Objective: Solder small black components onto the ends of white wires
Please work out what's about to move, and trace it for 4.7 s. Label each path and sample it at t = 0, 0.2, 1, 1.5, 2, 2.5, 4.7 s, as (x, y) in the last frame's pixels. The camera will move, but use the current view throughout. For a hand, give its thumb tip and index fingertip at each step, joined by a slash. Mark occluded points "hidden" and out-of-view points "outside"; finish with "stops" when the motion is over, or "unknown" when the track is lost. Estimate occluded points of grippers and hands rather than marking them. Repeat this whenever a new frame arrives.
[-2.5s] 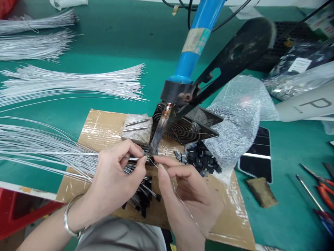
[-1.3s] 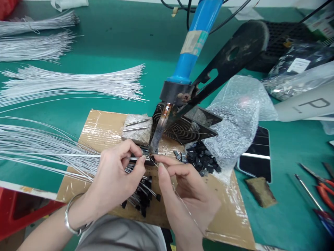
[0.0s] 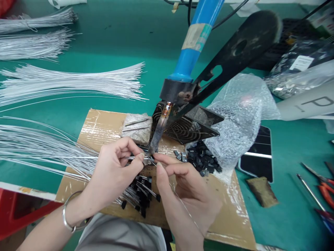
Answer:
thin solder wire: (182, 202) (182, 202) (179, 201) (177, 208) outside hidden (239, 201)
orange-handled pliers: (325, 185) (325, 185) (325, 185) (325, 185) (325, 185) (325, 185) (121, 162)
blue and red screwdriver: (320, 208) (320, 208) (320, 208) (320, 208) (320, 208) hidden (202, 179)
left hand: (145, 155)/(140, 161) (145, 156)/(140, 161) (139, 161)/(139, 167) (133, 169)/(137, 176) (126, 176)/(131, 164) (123, 175)/(122, 161) (128, 165)/(130, 164)
right hand: (159, 166)/(161, 179) (159, 167)/(161, 179) (160, 171)/(162, 184) (161, 179)/(163, 191) outside/(318, 218) outside (184, 170)/(185, 179)

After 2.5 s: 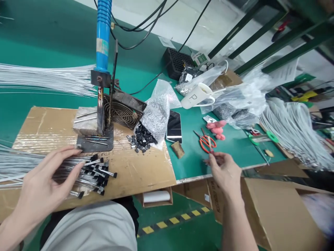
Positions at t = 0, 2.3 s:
orange-handled pliers: (206, 142) (85, 165)
left hand: (80, 164)/(79, 152) (80, 148)/(84, 148)
right hand: (207, 152)/(210, 153) (127, 143)/(129, 149)

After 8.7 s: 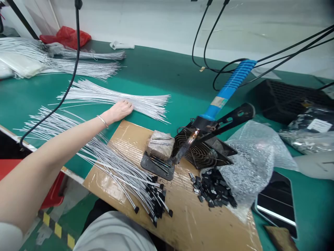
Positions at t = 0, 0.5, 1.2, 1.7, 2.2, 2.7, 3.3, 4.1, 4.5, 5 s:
white wire: (120, 105) (113, 106) (118, 170) (122, 174) (103, 169) (109, 165) stops
thin solder wire: hidden hidden (201, 250) (196, 249) (189, 249) (202, 216) (193, 222) (191, 217) (192, 219) (198, 220)
left hand: (134, 114)/(135, 107) (117, 102)/(118, 105) (109, 168)/(116, 172) (117, 173)/(123, 177) (144, 202)/(155, 199) (160, 191)/(156, 199) (163, 186)/(158, 193) (162, 188)/(157, 196) stops

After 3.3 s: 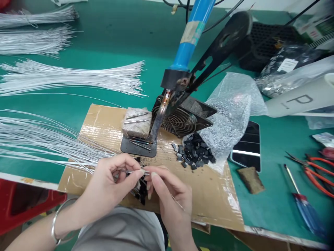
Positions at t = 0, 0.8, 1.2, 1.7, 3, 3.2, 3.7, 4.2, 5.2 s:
thin solder wire: (173, 198) (172, 193) (173, 194) (178, 195) (175, 197) (175, 198) (162, 178) (178, 196) (179, 187)
left hand: (142, 170)/(139, 177) (141, 171)/(138, 180) (141, 171)/(138, 180) (142, 171)/(137, 181) (140, 170)/(138, 181) (140, 170)/(139, 181) (140, 167)/(139, 177) (140, 169)/(139, 179) (139, 173)/(139, 184)
right hand: (151, 173)/(144, 171) (150, 172)/(147, 177) (150, 174)/(147, 179) (150, 174)/(146, 179) (150, 172)/(146, 177) (151, 173)/(146, 179) (166, 166)/(148, 168) (147, 173)/(144, 176) (149, 176)/(148, 184)

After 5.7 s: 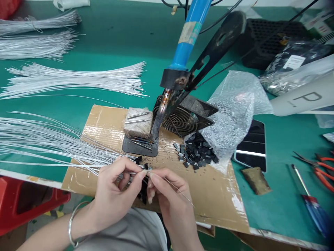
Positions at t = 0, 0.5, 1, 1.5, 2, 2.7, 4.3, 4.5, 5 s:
white wire: (73, 165) (75, 165) (73, 165) (85, 165) (75, 165) (82, 164) (78, 161) stops
thin solder wire: (177, 190) (177, 191) (219, 202) (228, 202) (190, 195) (186, 196) hidden (183, 196) (180, 190)
small black component: hidden hidden (184, 161) (189, 165) (155, 168) (150, 168) (145, 158) (145, 154) (148, 150)
left hand: (141, 170)/(140, 179) (140, 167)/(140, 174) (138, 165)/(138, 171) (135, 166)/(134, 166) (143, 166)/(143, 172) (145, 167)/(146, 174) (141, 156)/(141, 162) (141, 152)/(142, 158) (143, 149)/(143, 154)
right hand: (151, 174)/(148, 179) (155, 173)/(151, 171) (188, 161)/(191, 163) (195, 166)/(192, 163) (157, 165)/(157, 165) (153, 166)/(150, 167) (223, 179)/(216, 162) (173, 167)/(167, 165) (168, 161)/(165, 178)

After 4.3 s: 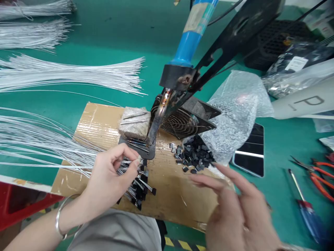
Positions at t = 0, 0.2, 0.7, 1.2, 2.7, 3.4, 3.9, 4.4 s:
thin solder wire: hidden (179, 206) (177, 198) (177, 189) (181, 188) (179, 191) (176, 192) (176, 191)
small black component: (140, 162) (141, 158) (144, 154) (147, 153) (147, 148) stops
left hand: (136, 160)/(136, 166) (137, 156)/(137, 162) (138, 152)/(138, 157) (138, 150)/(139, 154) (140, 145)/(141, 151) stops
right hand: (221, 186)/(215, 167) (170, 173)/(163, 170) (165, 166)/(161, 184) (159, 161)/(160, 171) (160, 158)/(162, 168) (158, 158)/(160, 169) stops

